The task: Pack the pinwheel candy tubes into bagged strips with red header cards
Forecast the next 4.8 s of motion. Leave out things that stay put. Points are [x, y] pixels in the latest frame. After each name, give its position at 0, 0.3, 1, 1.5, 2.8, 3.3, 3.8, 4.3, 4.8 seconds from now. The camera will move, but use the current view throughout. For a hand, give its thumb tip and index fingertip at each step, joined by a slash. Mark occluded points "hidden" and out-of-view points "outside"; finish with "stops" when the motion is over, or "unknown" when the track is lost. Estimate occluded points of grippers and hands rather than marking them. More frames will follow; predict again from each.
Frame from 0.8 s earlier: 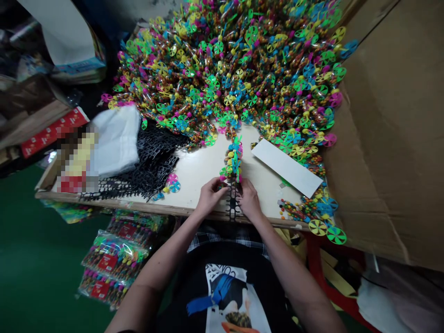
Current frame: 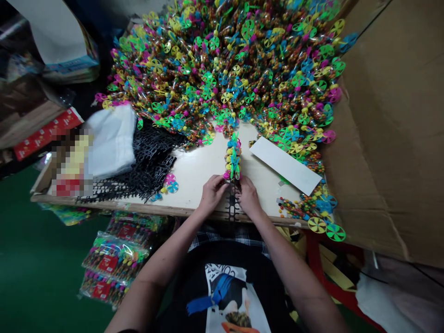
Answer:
blue pinwheel candy tube: hidden hidden hidden [231, 113] [234, 186] [237, 181] [238, 182] hidden hidden
green pinwheel tube, pink cap: hidden hidden hidden hidden [218, 188] [215, 184] [226, 183] [229, 182] [231, 184]
left hand: [227, 184]/[230, 180] [226, 185]/[229, 178] [214, 115]/[222, 112] [221, 115]/[225, 108] [235, 187]/[225, 192] [220, 190]/[218, 182] [228, 187]/[224, 183] [232, 186]/[229, 183] [206, 136]/[210, 136]
right hand: [235, 186]/[231, 180] [234, 185]/[230, 179] [249, 113]/[241, 111] [233, 109]/[231, 112] [235, 192]/[230, 186] [238, 189]/[233, 184] [239, 190]/[233, 184] [239, 190]/[233, 184] [255, 178]/[248, 172]

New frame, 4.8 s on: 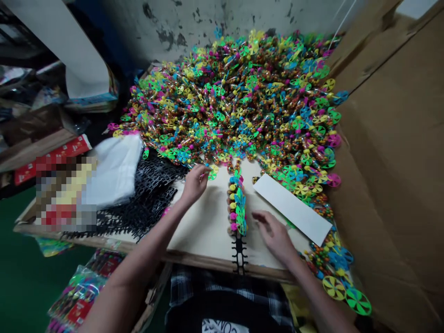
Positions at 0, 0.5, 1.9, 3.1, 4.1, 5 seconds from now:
blue pinwheel tube, yellow cap: hidden [235, 159] [248, 237] [251, 244] [246, 237] hidden
blue pinwheel tube, yellow cap: hidden hidden [225, 262] [227, 259] [226, 258] [210, 233]
left hand: [208, 173]/[213, 173] [219, 147]/[224, 147] [242, 249]/[233, 244] [244, 247]/[235, 244] [244, 248]/[234, 245] [218, 225]/[212, 214]
right hand: [259, 222]/[251, 214] [232, 161]/[236, 163] [244, 243]/[240, 237] [251, 248]/[247, 240] [250, 243]/[247, 238] [254, 242]/[252, 234]

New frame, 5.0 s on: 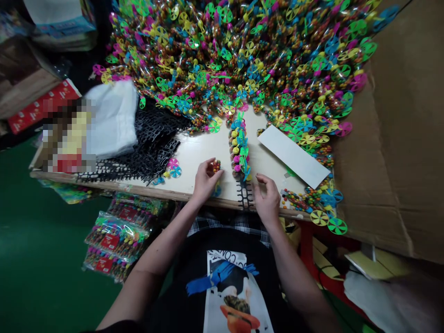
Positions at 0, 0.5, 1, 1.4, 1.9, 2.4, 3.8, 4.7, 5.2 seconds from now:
blue pinwheel tube, yellow cap: [216, 176] [212, 173] [237, 177] [238, 179] [231, 178] [231, 178] [231, 178] hidden hidden
pink pinwheel tube, yellow cap: hidden hidden hidden hidden hidden hidden [276, 153] [237, 188] [242, 184]
green pinwheel tube, pink cap: hidden hidden hidden hidden hidden hidden [206, 136] [224, 176] [221, 182]
left hand: [222, 170]/[216, 161] [208, 170]/[214, 168] [236, 185]/[237, 182] [236, 185]/[240, 181] [219, 119]/[228, 123] [225, 99]/[228, 103] [212, 134]/[208, 124] [236, 188]/[231, 196] [209, 187]/[218, 173]
right hand: [256, 183]/[255, 178] [259, 183]/[256, 179] [251, 184]/[250, 171] [248, 186]/[246, 175] [254, 110]/[244, 109] [246, 103]/[244, 107] [273, 152]/[269, 149] [237, 193]/[236, 190] [242, 190]/[242, 186]

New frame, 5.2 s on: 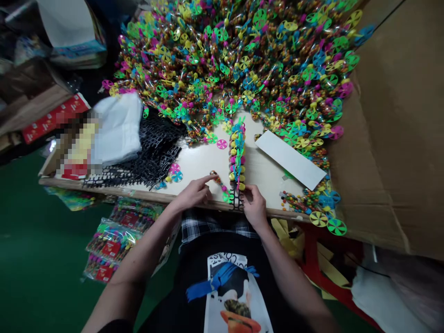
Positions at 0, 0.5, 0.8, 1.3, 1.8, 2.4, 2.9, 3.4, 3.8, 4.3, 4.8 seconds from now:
black plastic clip strip: [237, 167] [237, 166] [237, 168] [237, 167] [237, 166] [237, 166] [237, 166] [236, 165] [234, 152] [236, 147] [236, 147]
green pinwheel tube, pink cap: [221, 185] [218, 179] [220, 186] [232, 187] [231, 189] [231, 189] [231, 189] hidden hidden hidden hidden
green pinwheel tube, pink cap: hidden hidden hidden hidden hidden [230, 110] [276, 178] [245, 194] [242, 179] stops
green pinwheel tube, pink cap: hidden hidden hidden hidden hidden [202, 138] [218, 184] [224, 191] [224, 176] [225, 171] [231, 173]
left hand: [209, 190]/[218, 176] [210, 178]/[212, 179] [226, 189]/[223, 187] [230, 192]/[230, 192] [213, 168]/[214, 167] [203, 141]/[203, 140] [225, 189]/[220, 189] [240, 196]/[233, 199] [240, 179]/[232, 184] [230, 179]/[228, 172] [235, 179]/[230, 175]
right hand: [241, 193]/[241, 188] [243, 193]/[242, 188] [241, 193]/[240, 188] [241, 194]/[239, 190] [263, 165]/[260, 162] [231, 114]/[228, 113] [268, 178]/[267, 172] [242, 198]/[241, 194] [243, 187]/[238, 181] [239, 181]/[239, 177] [242, 183]/[238, 176]

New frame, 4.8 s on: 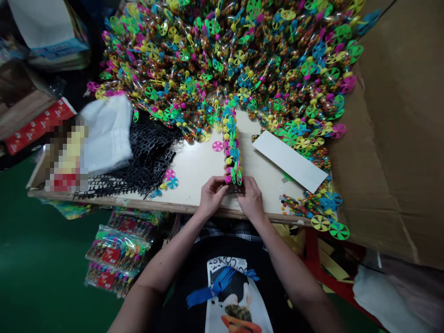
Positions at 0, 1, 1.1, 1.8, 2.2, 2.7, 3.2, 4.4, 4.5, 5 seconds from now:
yellow pinwheel tube, blue cap: hidden [245, 107] [246, 108] [264, 170] [257, 183] [249, 188] [241, 190] stops
pink pinwheel tube, green cap: hidden hidden hidden [195, 151] [198, 175] [198, 170] [220, 185] [224, 187] [224, 188] [228, 189]
left hand: [231, 185]/[226, 180] [214, 103]/[219, 102] [214, 105]/[219, 103] [202, 157]/[196, 147] [194, 169]/[192, 155] [199, 174]/[201, 174] [236, 188]/[228, 194] [230, 198]/[230, 194] [228, 197]/[230, 194] [227, 196]/[234, 193]
right hand: [240, 187]/[235, 181] [244, 111]/[246, 109] [245, 112]/[245, 111] [256, 174]/[259, 171] [250, 189]/[253, 185] [245, 194]/[244, 188] [238, 194]/[240, 191] [236, 193]/[238, 191] stops

